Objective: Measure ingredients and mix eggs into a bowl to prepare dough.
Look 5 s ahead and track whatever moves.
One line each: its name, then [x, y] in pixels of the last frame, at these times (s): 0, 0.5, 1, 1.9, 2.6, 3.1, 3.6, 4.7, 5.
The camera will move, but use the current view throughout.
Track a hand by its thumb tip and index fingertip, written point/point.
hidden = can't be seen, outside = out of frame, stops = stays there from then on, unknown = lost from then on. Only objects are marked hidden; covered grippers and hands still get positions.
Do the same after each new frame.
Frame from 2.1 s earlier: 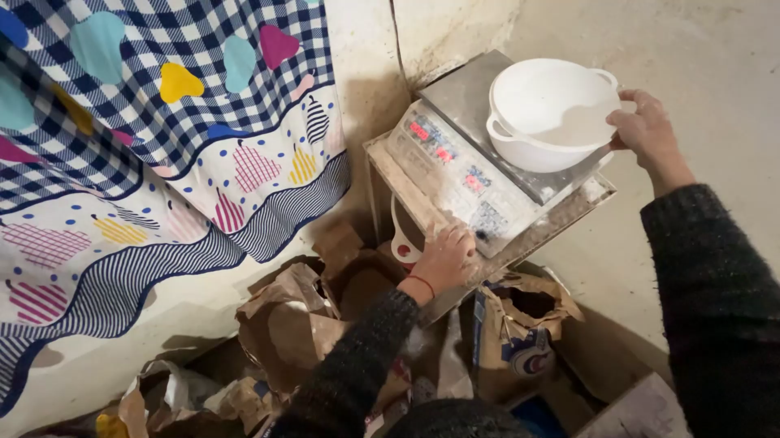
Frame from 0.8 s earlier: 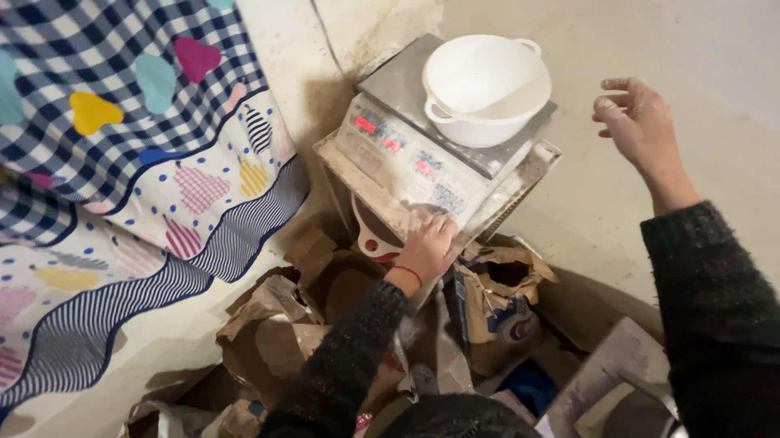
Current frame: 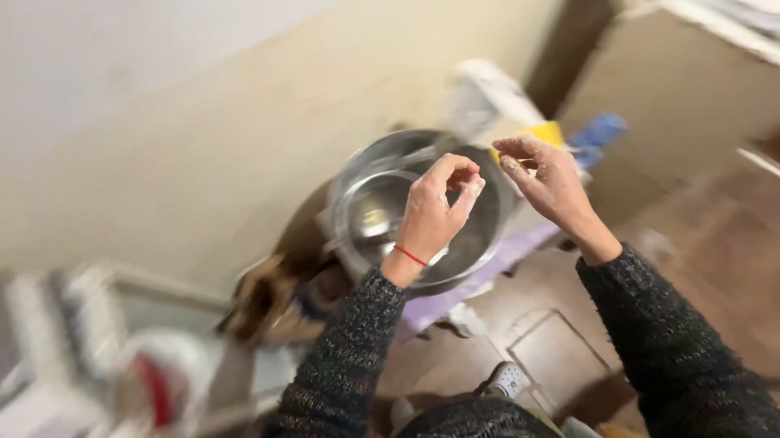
left hand: [480, 179]/[472, 171] outside outside outside outside outside outside outside outside
right hand: [502, 160]/[499, 143] outside outside outside outside outside outside outside outside

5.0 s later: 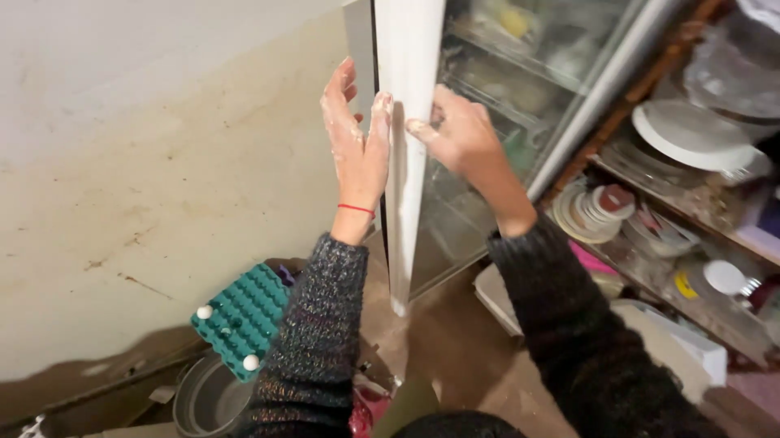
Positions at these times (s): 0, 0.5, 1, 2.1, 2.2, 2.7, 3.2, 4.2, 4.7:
glass fridge door: [481, 140] [689, 229] outside [535, 49] stops
white plastic bag: hidden [532, 35] [532, 35] [493, 30] [492, 36] [496, 23] outside [480, 1] [513, 107]
clear bag with yellow filling: [512, 19] [512, 19] [512, 19] [509, 24] [510, 24] outside [539, 9] [506, 19] [506, 19]
left hand: [386, 101]/[346, 63] [690, 212]/[685, 202] outside [481, 46]/[477, 56] [487, 53]/[488, 67] [505, 49]/[496, 63] outside [474, 1]/[479, 7] [492, 86]/[496, 88]
right hand: [413, 124]/[415, 103] outside outside [500, 41]/[515, 28] [505, 38]/[513, 31] outside [537, 12]/outside [515, 42]/[513, 35] [555, 93]/[551, 79]

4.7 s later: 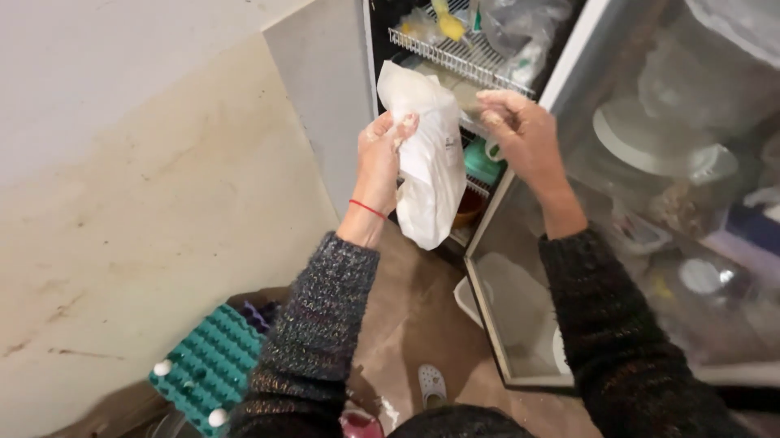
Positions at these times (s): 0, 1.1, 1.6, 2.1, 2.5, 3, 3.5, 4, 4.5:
glass fridge door: [646, 207] [592, 251] [443, 280] outside hidden hidden hidden hidden hidden
white plastic bag: [425, 152] [497, 385] [266, 392] outside outside hidden hidden hidden hidden
left hand: [412, 116]/[418, 117] [473, 333]/[482, 318] [209, 433]/[223, 407] outside unknown
right hand: [488, 115]/[483, 98] outside [359, 235]/[385, 165] outside outside unknown

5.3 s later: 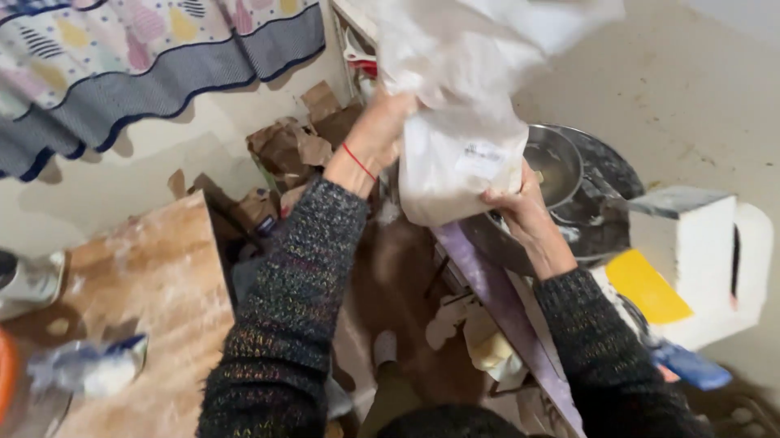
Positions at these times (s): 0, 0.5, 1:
white plastic bag: [466, 116] outside outside
left hand: [429, 101]/[438, 68] outside outside
right hand: [484, 196]/[494, 149] [434, 62]/[451, 13] outside

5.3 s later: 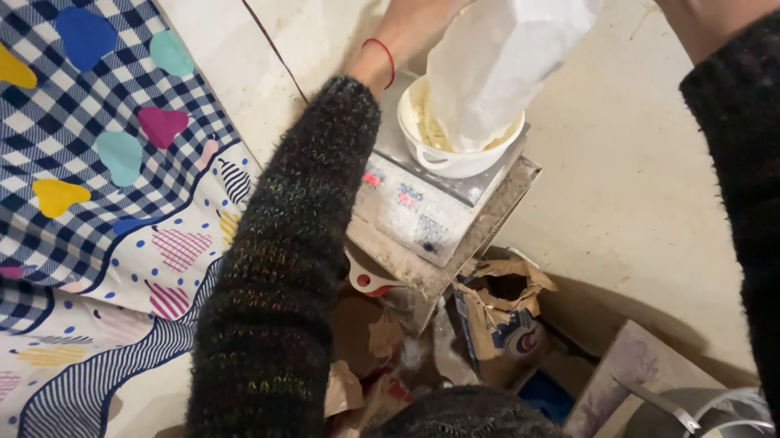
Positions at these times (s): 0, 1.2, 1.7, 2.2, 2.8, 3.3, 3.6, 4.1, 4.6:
white plastic bag: hidden [617, 61] [605, 250] [414, 210] [373, 213] [394, 231] [394, 232] [392, 230] [388, 230]

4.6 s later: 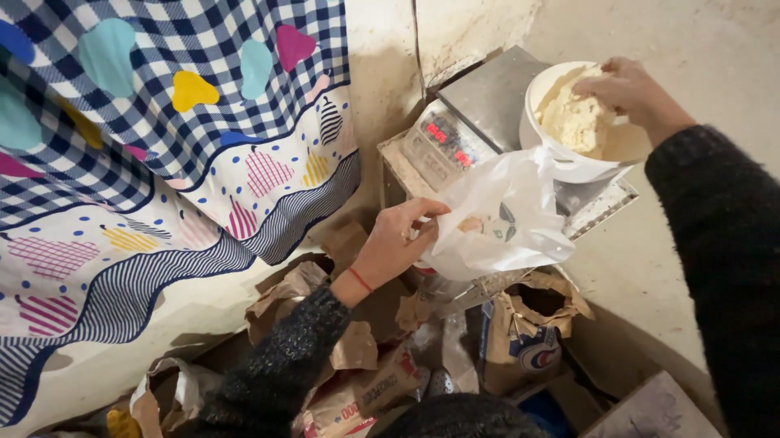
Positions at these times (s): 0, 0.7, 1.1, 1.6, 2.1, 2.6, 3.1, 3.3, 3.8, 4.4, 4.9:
white plastic bag: [497, 217] [521, 239] [530, 220] [506, 167] [496, 181] [501, 181] [502, 182] [503, 184] [489, 177] [484, 181] [526, 158]
pale yellow chunk of butter: [594, 103] [608, 98] [613, 92] [610, 40] [550, 118] hidden hidden hidden hidden hidden hidden
left hand: [435, 228]/[444, 208] [466, 251]/[479, 234] [475, 223]/[482, 207] [476, 158]/[473, 145] [464, 165]/[461, 151] [458, 166]/[454, 155] [461, 164]/[456, 156] [462, 165]/[456, 158] [446, 157]/[441, 152] [492, 140]/[492, 128] [525, 201]/[512, 140]
right hand: [580, 88]/[596, 77] [608, 87]/[608, 77] [615, 79]/[612, 74] [624, 23]/[605, 21] [550, 122]/[532, 97] [525, 137]/[511, 109] [554, 130]/[533, 123] [554, 137]/[547, 124] [593, 172]/[588, 91] [492, 182]/[503, 119] [560, 146]/[557, 91]

